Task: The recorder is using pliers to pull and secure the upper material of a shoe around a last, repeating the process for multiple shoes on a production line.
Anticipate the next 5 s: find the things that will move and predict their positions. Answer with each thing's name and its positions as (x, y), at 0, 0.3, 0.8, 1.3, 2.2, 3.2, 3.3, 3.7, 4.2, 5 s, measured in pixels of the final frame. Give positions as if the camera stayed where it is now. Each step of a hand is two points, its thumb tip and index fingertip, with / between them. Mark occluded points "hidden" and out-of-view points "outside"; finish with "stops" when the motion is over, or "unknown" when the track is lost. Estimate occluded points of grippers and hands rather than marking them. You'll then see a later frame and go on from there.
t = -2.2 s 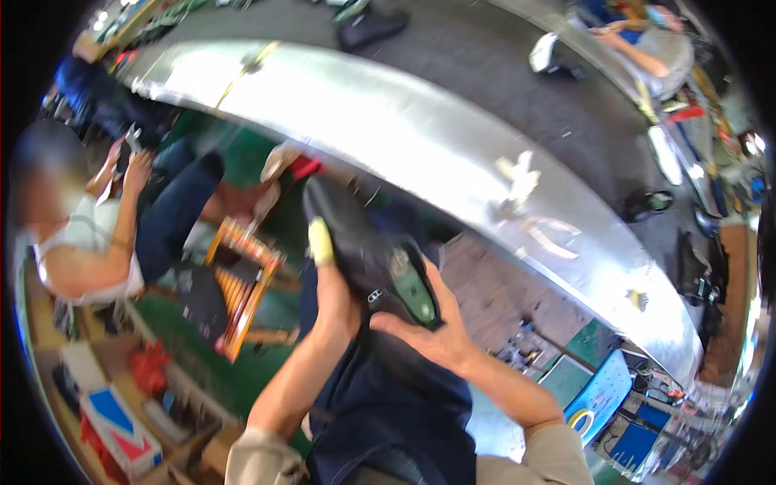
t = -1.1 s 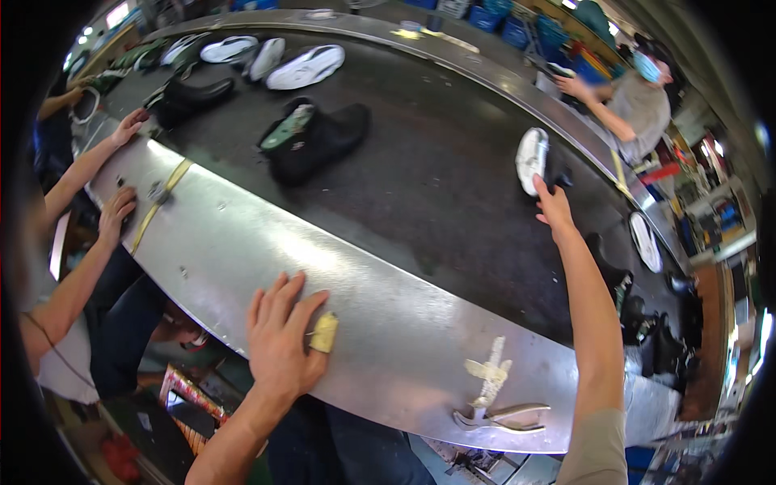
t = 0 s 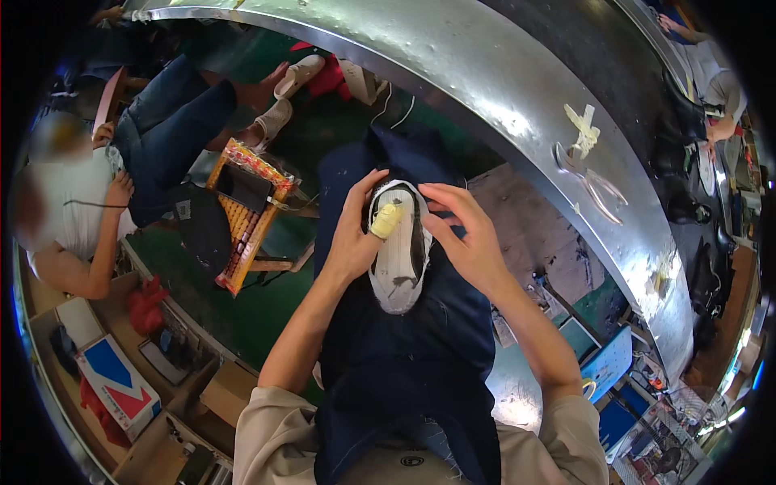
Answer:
black boot with white insole: (399, 246) (419, 252) (408, 245) (405, 243) (410, 242) (404, 247) (399, 249) (401, 242) (404, 243) (421, 241)
metal lasting pliers: (588, 182) (588, 182) (588, 176) (444, 239) (441, 244) (417, 232) (416, 243) (415, 206) (427, 246) (429, 281)
left hand: (395, 214)/(384, 174) (409, 217)/(405, 178) (401, 205)/(396, 175) (399, 218)/(394, 181) (401, 216)/(399, 186) (399, 191)/(403, 185) (394, 197)/(397, 187) (386, 221)/(401, 185) (368, 242)/(378, 206) (387, 246)/(393, 215)
right hand: (427, 221)/(425, 189) (438, 196)/(439, 190) (583, 182)/(577, 176) (439, 225)/(409, 242) (438, 237)/(410, 245) (411, 249)/(424, 250) (418, 266)/(426, 262) (414, 226)/(424, 214) (440, 265)/(451, 255) (457, 292)/(458, 283)

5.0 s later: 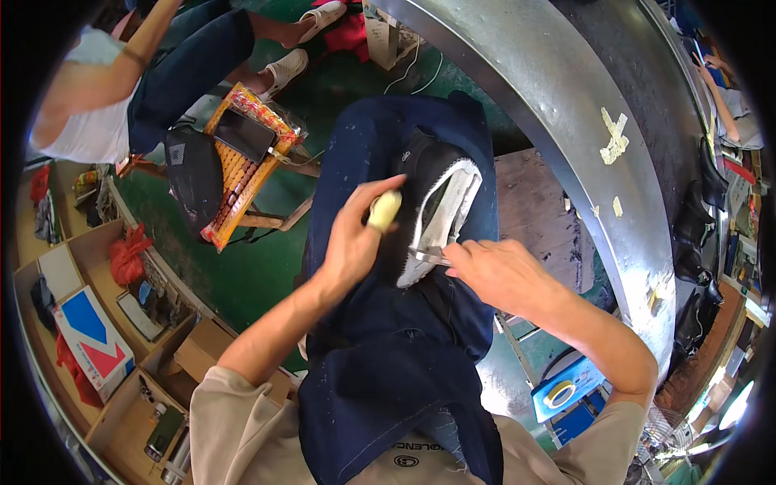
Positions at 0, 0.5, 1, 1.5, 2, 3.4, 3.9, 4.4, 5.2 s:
black boot with white insole: (430, 212) (415, 211) (428, 210) (429, 204) (423, 211) (414, 213) (426, 169) (407, 215) (401, 205)
metal lasting pliers: (430, 256) (400, 254) (419, 267) (459, 240) (440, 203) (411, 193) (507, 200) (460, 240) (459, 254)
left hand: (390, 212)/(399, 180) (371, 219)/(398, 218) (418, 224)/(415, 223) (418, 248)/(390, 196) (393, 205)/(402, 173) (413, 224)/(389, 154) (434, 241)/(419, 129) (371, 179)/(406, 192) (378, 179)/(390, 171)
right hand: (459, 271)/(461, 262) (404, 275)/(423, 270) (430, 290)/(449, 277) (461, 274)/(474, 263) (454, 228)/(464, 218) (420, 204)/(438, 200) (494, 200)/(484, 204) (421, 284)/(441, 238) (467, 280)/(484, 272)

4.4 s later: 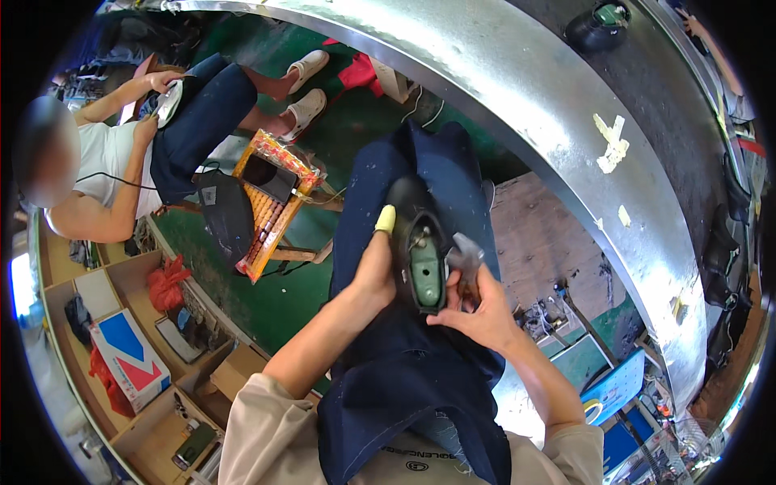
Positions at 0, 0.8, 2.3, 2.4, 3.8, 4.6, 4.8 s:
black boot with white insole: (418, 246) (417, 236) (430, 251) (431, 251) (444, 224) (430, 221) (430, 221)
metal lasting pliers: (466, 267) (465, 280) (480, 318) (481, 318) (453, 238) (466, 242) (441, 223)
left hand: (385, 214)/(421, 223) (392, 214)/(405, 204) (420, 197)/(416, 183) (417, 195)/(410, 181) (416, 212)/(416, 178) (426, 224)/(402, 190) (432, 232)/(400, 192)
right hand: (430, 310)/(449, 266) (473, 305)/(491, 296) (472, 332)/(483, 351) (474, 338)/(484, 356) (471, 254)/(481, 245) (460, 264)/(468, 263) (455, 239)/(469, 226)

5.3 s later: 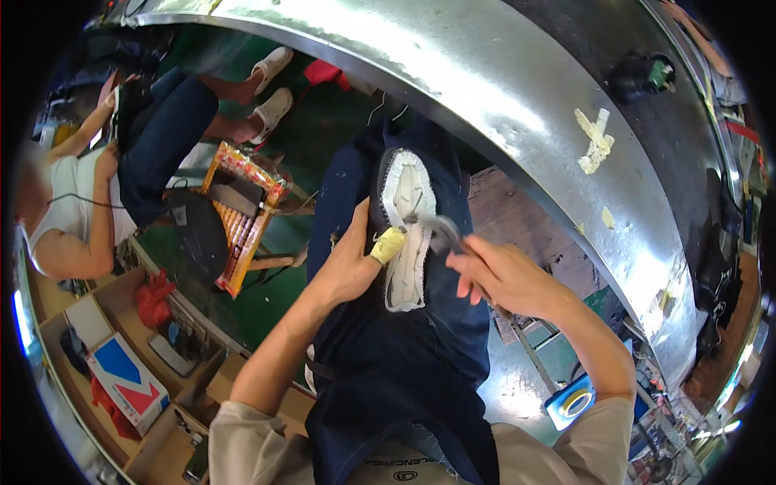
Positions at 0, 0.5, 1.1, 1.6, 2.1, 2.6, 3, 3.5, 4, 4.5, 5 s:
black boot with white insole: (405, 228) (400, 229) (393, 235) (411, 232) (414, 228) (401, 240) (415, 239) (411, 242) (415, 240) (411, 256) (394, 255)
metal lasting pliers: (446, 238) (426, 284) (435, 291) (409, 266) (411, 290) (415, 238) (433, 260) (457, 264) (421, 216) (498, 242) (582, 159)
left hand: (399, 235)/(379, 195) (395, 243)/(360, 192) (385, 261)/(350, 204) (411, 276)/(370, 206) (431, 298)/(375, 202) (374, 217)/(387, 189) (417, 215)/(407, 195) (427, 214)/(394, 182) (434, 238)/(382, 180) (361, 201)/(386, 186) (356, 225)/(381, 216)
right hand: (444, 268)/(459, 263) (425, 291)/(438, 300) (424, 289)/(437, 311) (428, 281)/(435, 262) (428, 298)/(436, 282) (428, 263)/(440, 257) (425, 268)/(431, 277) (457, 261)/(445, 266) (432, 228)/(452, 219) (488, 254)/(481, 262) (572, 193)/(586, 172)

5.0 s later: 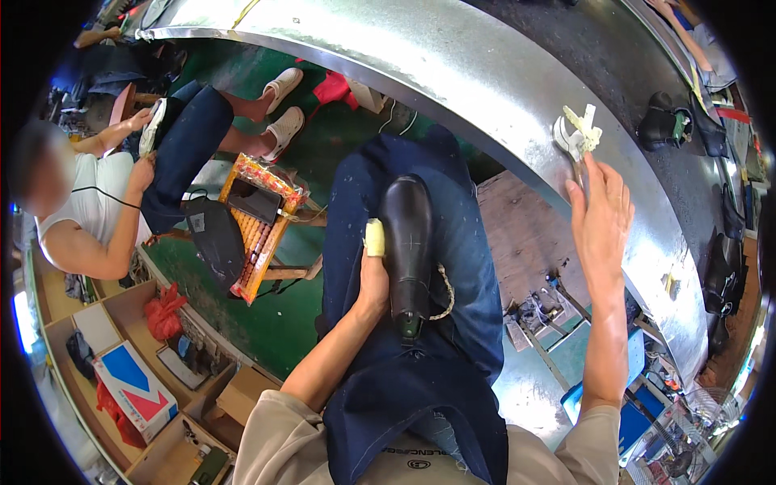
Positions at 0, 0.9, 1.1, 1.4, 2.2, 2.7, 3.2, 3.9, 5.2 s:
black boot with white insole: (409, 255) (402, 239) (396, 235) (397, 227) (650, 105) (675, 146) stops
metal lasting pliers: (574, 152) (588, 168) stops
black boot with white insole: hidden hidden hidden hidden outside outside outside outside (404, 241)
left hand: (372, 228)/(394, 222) (370, 208)/(409, 215) (361, 196)/(401, 204) (363, 192)/(404, 198) (359, 248)/(361, 232) (343, 51)/(349, 31) (348, 18)/outside (353, 21)/outside (375, 205)/(404, 218)
right hand: (569, 186)/(580, 167) (467, 216)/(455, 204) (464, 225)/(453, 211) (454, 250)/(452, 228) (638, 103)/(657, 112) (551, 50)/(554, 23) outside outside (420, 293)/(438, 271)

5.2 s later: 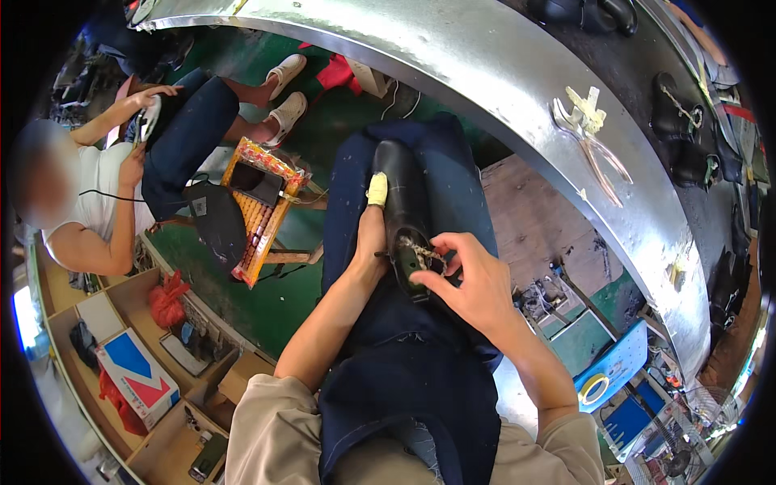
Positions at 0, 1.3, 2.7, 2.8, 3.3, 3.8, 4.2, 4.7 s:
metal lasting pliers: (589, 148) (447, 230) (443, 220) (457, 199) (431, 196) (411, 270) (430, 268) (413, 271)
black boot with white insole: (404, 218) (409, 230) (408, 234) (411, 234) (410, 232) (415, 230) (426, 228) (418, 229)
left hand: (375, 184)/(406, 198) (413, 213)/(402, 173) (402, 196)/(404, 172) (404, 199)/(407, 170) (402, 216)/(383, 184) (403, 227)/(393, 181) (395, 257)/(400, 234) (395, 239)/(419, 240)
right hand: (419, 270)/(438, 248) (446, 235)/(428, 239) (437, 248)/(449, 242) (439, 229)/(450, 225) (435, 221)/(453, 218) (444, 278)/(441, 269) (455, 287)/(460, 275) (415, 289)/(429, 284)

